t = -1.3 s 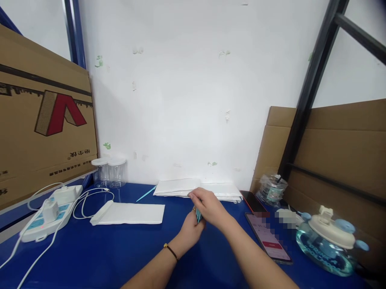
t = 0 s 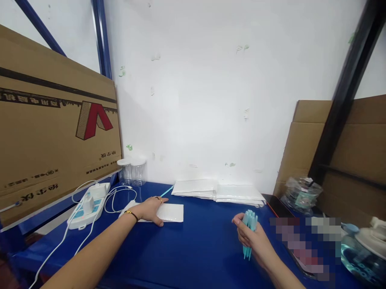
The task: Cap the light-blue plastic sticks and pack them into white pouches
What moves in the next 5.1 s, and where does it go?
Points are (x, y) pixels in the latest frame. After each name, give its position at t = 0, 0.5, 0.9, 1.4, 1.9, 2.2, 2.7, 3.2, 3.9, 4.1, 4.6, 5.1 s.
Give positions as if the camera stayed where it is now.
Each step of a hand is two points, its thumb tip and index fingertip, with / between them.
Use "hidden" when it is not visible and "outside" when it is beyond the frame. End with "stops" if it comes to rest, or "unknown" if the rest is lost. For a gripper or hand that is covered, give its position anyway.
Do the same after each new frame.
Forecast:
white padded pouch: (158, 212) (196, 189) (214, 204) (220, 198) (216, 199) (218, 197) (215, 226) (217, 222) (235, 190) stops
bundle of light-blue sticks: (249, 233) (265, 210) (240, 187) (228, 178) hidden hidden hidden hidden hidden hidden hidden hidden
white padded pouch: (195, 187) (195, 187) (195, 187) (195, 187) (195, 187) (195, 187) (195, 187) (195, 187) (195, 187) (192, 186) (201, 202) (203, 198)
left hand: (161, 227)/(169, 201) (183, 180)/(187, 179) (206, 198)/(209, 195) (214, 200)/(218, 197) (207, 201)/(223, 203) (208, 203)/(204, 198) (217, 205)/(220, 197) (200, 207)/(212, 215) (197, 195)/(204, 202) (195, 194)/(200, 200) (187, 190)/(183, 187) (196, 178)/(189, 170)
right hand: (235, 218)/(235, 222) (253, 195)/(245, 201) (225, 177)/(223, 182) (215, 179)/(217, 176) (215, 184)/(215, 179) (230, 180)/(219, 177) (231, 187)/(221, 170) (241, 192)/(235, 195) (229, 185)/(225, 175) (212, 188)/(205, 185) (228, 214)/(218, 209) (220, 235)/(219, 204)

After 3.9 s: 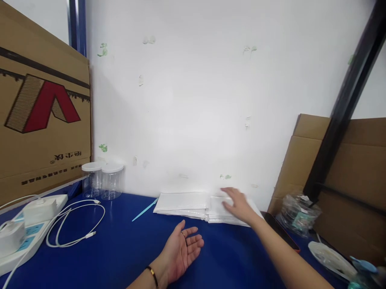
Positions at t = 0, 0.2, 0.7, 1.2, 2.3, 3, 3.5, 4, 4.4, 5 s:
white padded pouch: (182, 201) (181, 203) (192, 230) (201, 233) (112, 259) (117, 249) stops
light-blue plastic stick: hidden hidden hidden hidden hidden (211, 238) (196, 227) (201, 228) hidden hidden
light-blue plastic stick: hidden hidden hidden hidden hidden hidden hidden (207, 245) (199, 229) (201, 228)
left hand: (188, 219)/(196, 228) (185, 218)/(191, 224) (175, 213)/(170, 206) (191, 203)/(180, 186) (166, 284)/(172, 221) (200, 241)/(202, 239) (189, 227)/(187, 231) (199, 245)/(197, 245) (189, 229)/(188, 233) (197, 245)/(195, 246)
right hand: (225, 203)/(221, 190) (206, 208)/(197, 202) (228, 250)/(215, 241) (217, 281)/(214, 229) (230, 253)/(218, 237) (225, 240)/(224, 240) (230, 236)/(230, 236) (220, 247)/(219, 245) (230, 235)/(230, 236) (213, 251)/(214, 249)

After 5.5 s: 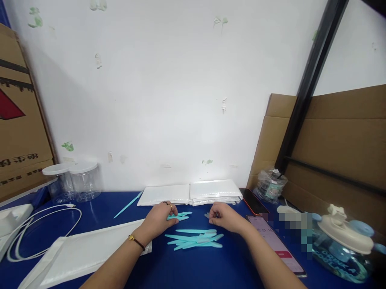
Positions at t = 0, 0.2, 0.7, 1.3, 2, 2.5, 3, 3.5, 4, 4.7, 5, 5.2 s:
light-blue plastic stick: (195, 231) (194, 231) (177, 214) hidden hidden hidden hidden hidden hidden hidden hidden hidden
light-blue plastic stick: hidden hidden hidden hidden (191, 235) (168, 224) hidden hidden hidden hidden hidden hidden
light-blue plastic stick: hidden hidden hidden hidden hidden (203, 242) (198, 230) (198, 235) (170, 222) hidden hidden hidden
light-blue plastic stick: hidden hidden hidden hidden hidden (189, 244) (189, 244) (189, 244) (189, 244) (191, 235) (173, 232) (180, 228)
left hand: (177, 221)/(176, 217) (185, 235)/(185, 231) (167, 218)/(166, 218) (186, 229)/(184, 232) (186, 237)/(184, 237) (168, 216)/(168, 218) (188, 233)/(188, 232) (189, 232)/(192, 224) (174, 215)/(172, 218) (184, 235)/(184, 236) (170, 221)/(170, 222) (181, 228)/(180, 222)
right hand: (212, 221)/(212, 221) (212, 234)/(211, 230) (216, 218)/(216, 215) (209, 228)/(209, 227) (203, 235)/(203, 232) (217, 218)/(216, 217) (218, 236)/(214, 237) (220, 238)/(216, 235) (217, 217)/(215, 214) (205, 241)/(205, 238) (216, 220)/(216, 218) (218, 252)/(217, 242)

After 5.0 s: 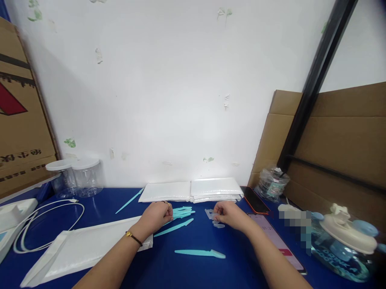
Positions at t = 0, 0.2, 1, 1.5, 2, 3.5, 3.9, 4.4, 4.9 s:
light-blue plastic stick: hidden hidden hidden (190, 218) (185, 216) (191, 270) stops
light-blue plastic stick: (200, 253) (200, 253) (182, 226) (186, 225) (186, 225) (182, 226) (184, 230) (186, 230) (191, 240)
small translucent cap: hidden hidden hidden (216, 229) (208, 206) (211, 262) stops
small translucent cap: hidden hidden hidden hidden hidden hidden (210, 229) (202, 230) (200, 239)
left hand: (171, 218)/(170, 218) (182, 224)/(181, 218) (177, 216)/(176, 230) (186, 219)/(183, 232) (183, 220)/(181, 228) (173, 229)/(175, 225) (176, 226)/(174, 234) (176, 228)/(176, 236) (182, 237)/(183, 240)
right hand: (216, 217)/(217, 215) (218, 249)/(217, 239) (224, 217)/(222, 216) (223, 233)/(219, 229) (212, 207)/(211, 206) (223, 223)/(219, 222) (217, 231)/(214, 229) (208, 233)/(206, 231) (206, 239)/(205, 239)

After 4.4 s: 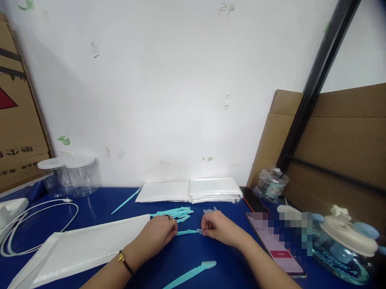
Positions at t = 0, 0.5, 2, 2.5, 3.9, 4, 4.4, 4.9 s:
light-blue plastic stick: (185, 232) (189, 242) (184, 243) stops
light-blue plastic stick: hidden hidden hidden (181, 220) (186, 230) (186, 233) (187, 258) (187, 258)
small translucent cap: (200, 231) (199, 241) stops
small translucent cap: hidden hidden hidden (208, 222) (197, 227) (199, 232) (207, 259) (207, 259)
left hand: (174, 229)/(173, 237) (180, 239)/(181, 243) (167, 218)/(170, 212) (172, 219)/(171, 224) (184, 223)/(180, 238) (186, 229)/(181, 240) (179, 231)/(179, 231) (170, 221)/(170, 224)
right hand: (207, 234)/(205, 233) (205, 240)/(204, 241) (224, 213)/(221, 216) (215, 224)/(212, 226) (205, 226)/(199, 227) (208, 217)/(204, 216) (207, 215)/(208, 215) (204, 216)/(204, 220)

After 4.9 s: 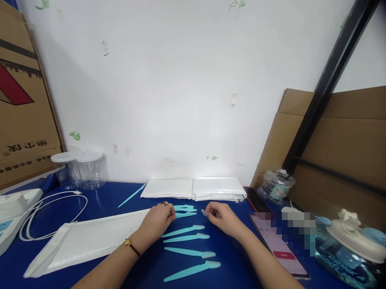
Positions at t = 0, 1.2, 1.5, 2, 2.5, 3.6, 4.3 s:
light-blue plastic stick: (183, 215) (186, 230) (186, 230) (186, 230) (186, 230) (186, 230) hidden
light-blue plastic stick: hidden (178, 214) (180, 217) (185, 215) (185, 221) hidden hidden
left hand: (174, 216)/(173, 219) (171, 215)/(173, 212) (172, 214)/(171, 217) (177, 211)/(175, 217) (179, 216)/(181, 216) (175, 215)/(174, 220) (178, 217)/(173, 223)
right hand: (207, 213)/(207, 216) (225, 214)/(221, 214) (220, 218)/(217, 220) (205, 217)/(203, 220) (211, 213)/(207, 215) (209, 217)/(205, 220) (208, 216)/(205, 219)

